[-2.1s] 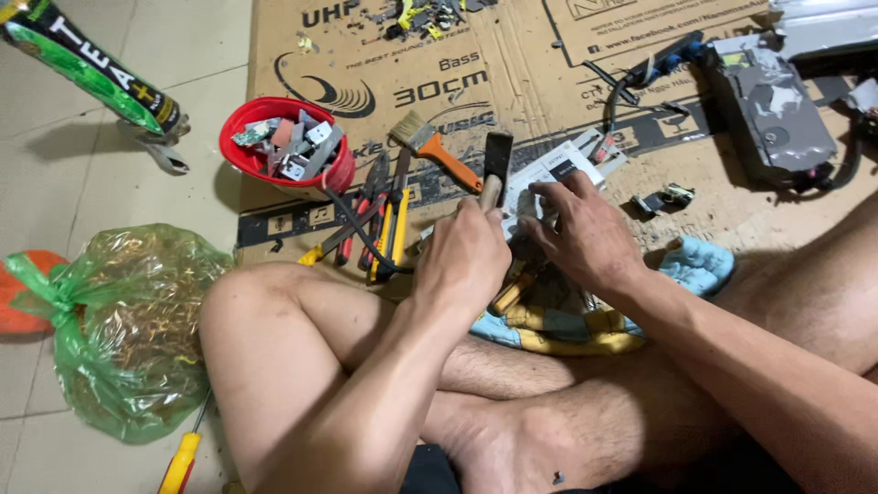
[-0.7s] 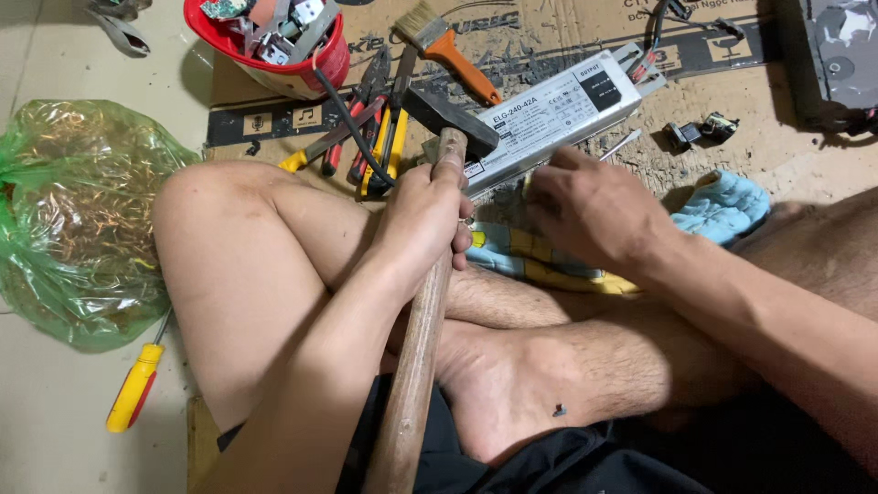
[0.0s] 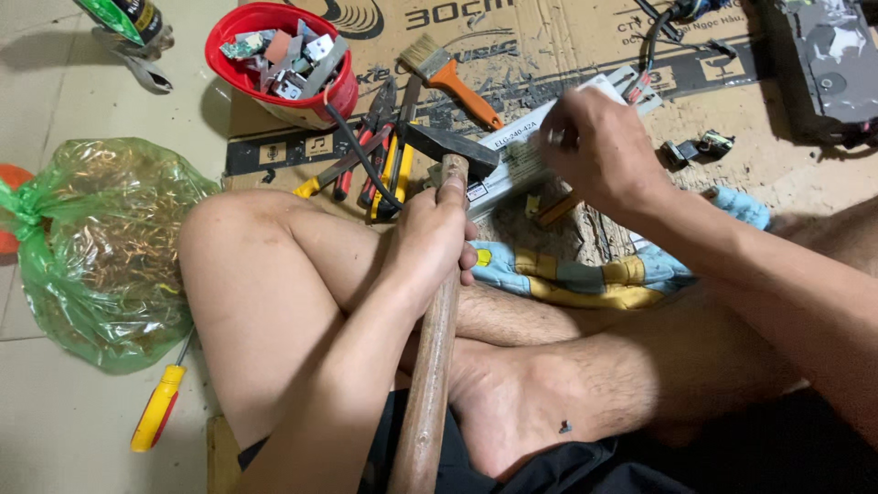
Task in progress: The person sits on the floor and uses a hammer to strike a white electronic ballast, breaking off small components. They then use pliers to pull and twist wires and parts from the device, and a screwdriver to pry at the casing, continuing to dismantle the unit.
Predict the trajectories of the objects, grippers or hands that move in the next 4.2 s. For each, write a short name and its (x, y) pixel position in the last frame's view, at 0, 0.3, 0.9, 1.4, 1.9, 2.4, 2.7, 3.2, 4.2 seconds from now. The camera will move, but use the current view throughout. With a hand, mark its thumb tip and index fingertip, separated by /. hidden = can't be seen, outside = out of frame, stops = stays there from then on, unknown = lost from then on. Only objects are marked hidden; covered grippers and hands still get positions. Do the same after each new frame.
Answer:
wooden-handled hammer: (449, 220) (461, 199) (513, 125) (516, 82) (513, 136) (514, 112) (511, 141) (502, 134) (507, 140)
small yellow and white electronic component: (551, 139) (543, 143) (540, 151) (544, 150) (539, 157) (540, 150) (539, 157) (534, 151) (542, 138)
left hand: (457, 173)/(471, 223) (465, 178)/(476, 212) (516, 147)/(503, 153) (528, 115)/(506, 113) (517, 159)/(499, 166) (517, 122)/(507, 133) (512, 157)/(498, 168) (505, 147)/(489, 157) (512, 149)/(492, 159)
right hand: (548, 140)/(555, 139) (555, 160)/(557, 137) (552, 157)/(556, 150) (547, 162)/(557, 151) (552, 160)/(557, 154) (557, 154)/(559, 148) (559, 154)/(562, 150) (564, 145)/(559, 137) (548, 150)/(556, 122)

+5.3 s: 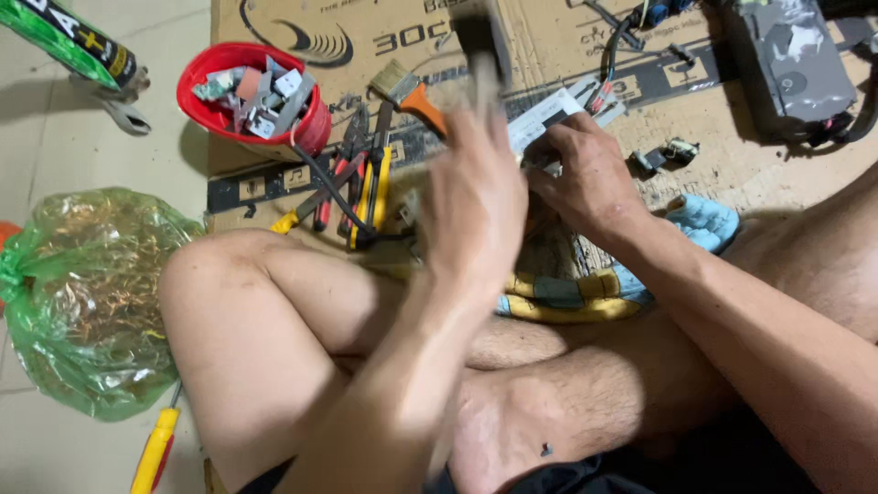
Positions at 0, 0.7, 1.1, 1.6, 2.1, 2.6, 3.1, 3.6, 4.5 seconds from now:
wooden-handled hammer: (486, 96) (495, 130) (494, 156) (465, 165) (463, 182) (452, 205) (444, 224) (444, 220) (453, 188)
small yellow and white electronic component: hidden (524, 165) (526, 163) (515, 159) (521, 148) (525, 141) (519, 144) (516, 140) (503, 163)
left hand: (497, 113)/(479, 114) (511, 158)/(498, 168) (498, 173)/(487, 180) (471, 180)/(464, 193) (468, 188)/(459, 201) (463, 190)/(454, 208) (449, 198)/(464, 232) (448, 199)/(466, 239) (459, 189)/(453, 195)
right hand: (535, 174)/(534, 157) (531, 176)/(534, 157) (540, 173)/(538, 156) (526, 170)/(522, 153) (549, 132)/(539, 139) (529, 157)/(527, 135) (527, 143)/(515, 152) (532, 134)/(509, 156) (537, 166)/(535, 146)

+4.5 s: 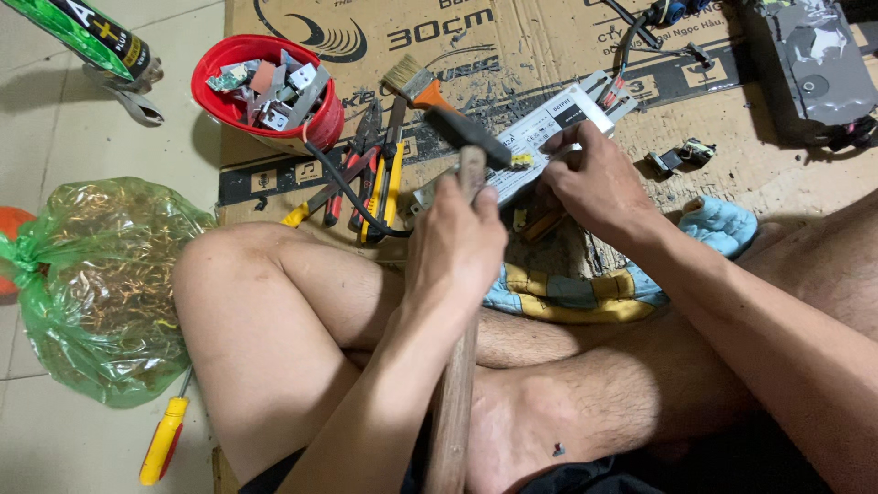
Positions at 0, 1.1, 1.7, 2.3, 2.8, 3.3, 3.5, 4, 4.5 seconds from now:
wooden-handled hammer: (471, 185) (522, 155) (504, 155) (407, 120) (394, 179) stops
small yellow and white electronic component: (521, 161) hidden (533, 164) (528, 149) (522, 171) (520, 188) (515, 192) (510, 205) (503, 209)
left hand: (476, 187)/(468, 192) (517, 187)/(512, 179) (499, 194)/(481, 175) (419, 156)/(400, 138) (513, 164)/(511, 172) (506, 179)/(508, 191) (506, 183)/(504, 194) (500, 194)/(502, 200) (492, 199)/(497, 210)
right hand: (554, 164)/(551, 144) (584, 164)/(584, 141) (578, 167)/(577, 149) (526, 161)/(531, 157) (510, 175)/(500, 173) (527, 181)/(524, 182) (529, 177)/(522, 187) (527, 184)/(525, 201) (560, 162)/(539, 169)

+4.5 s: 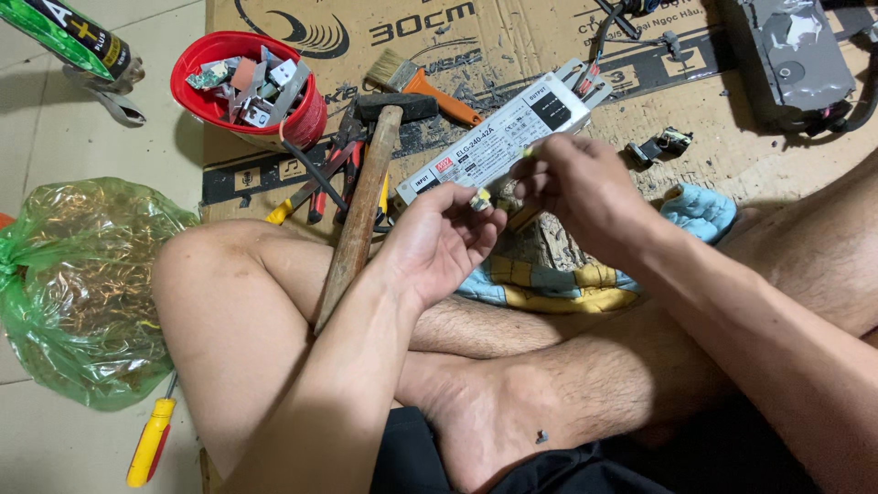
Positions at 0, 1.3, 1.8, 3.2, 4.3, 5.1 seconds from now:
left hand: (473, 191)/(479, 203) (473, 196)/(475, 189) (469, 203)/(473, 193) (481, 204)/(478, 204) (480, 207)/(484, 206) (491, 215)/(484, 200)
right hand: (540, 153)/(519, 161) (489, 198)/(493, 197) (526, 167)/(525, 166) (491, 202)/(496, 201) (483, 200)/(492, 219) (498, 206)/(496, 206)

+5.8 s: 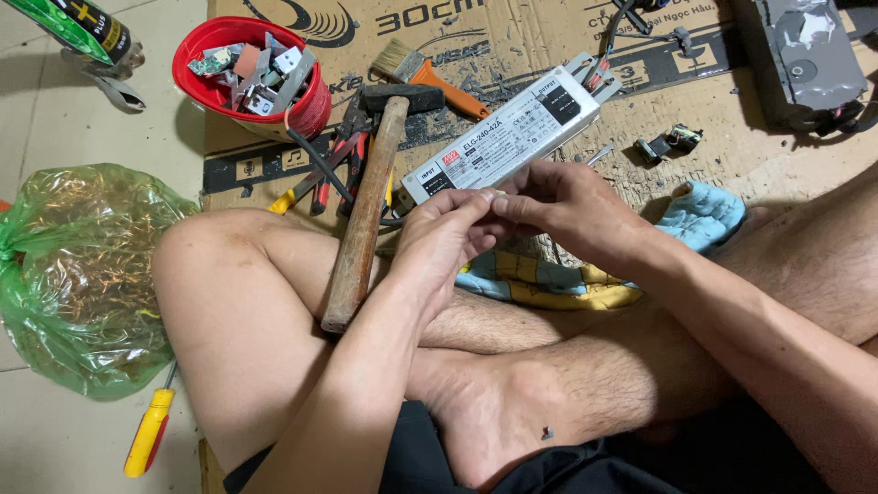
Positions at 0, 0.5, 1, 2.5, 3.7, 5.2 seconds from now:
wooden-handled hammer: (377, 167) (377, 167) (377, 167) (373, 93) (358, 101) (358, 101)
small yellow and white electronic component: (495, 198) (494, 188) (496, 192) (517, 181) (539, 165) (561, 115)
red-handled pliers: (342, 154) (342, 154) (342, 154) (342, 154) (342, 154) (516, 186)
left hand: (490, 194)/(492, 198) (486, 194)/(491, 190) (495, 201)/(492, 191) (353, 155)/(366, 116) (388, 185)/(351, 190) (506, 239)/(484, 198)
right hand: (487, 200)/(490, 205) (496, 184)/(498, 212) (496, 185)/(488, 215) (521, 179)/(521, 183) (531, 170)/(529, 175) (564, 110)/(561, 120)

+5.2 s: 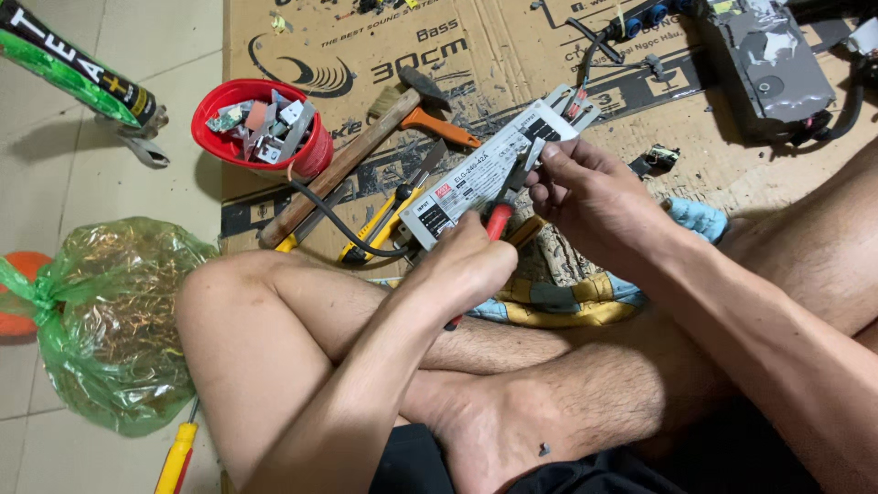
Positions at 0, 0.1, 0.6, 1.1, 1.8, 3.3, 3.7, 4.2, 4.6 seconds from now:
small yellow and white electronic component: (540, 148) (534, 150) (528, 164) (527, 162) (478, 122) (531, 147) (527, 151) (541, 167) (542, 152)
red-handled pliers: (499, 217) (501, 210) (494, 225) (502, 225) (485, 189) (511, 227) (512, 228) stops
left hand: (494, 266)/(476, 227) (494, 261)/(474, 222) (489, 266)/(468, 241) (504, 262)/(481, 240) (523, 237)/(499, 224) (539, 234)/(524, 247) (559, 234)/(529, 236) (546, 243)/(524, 249) (545, 259)/(523, 259)
right hand: (542, 144)/(542, 153) (540, 152)/(541, 155) (526, 174)/(534, 165) (523, 175)/(532, 162) (457, 293)/(501, 217) (533, 150)/(531, 153) (534, 163)/(529, 162) (539, 165)/(542, 174) (547, 151)/(546, 152)

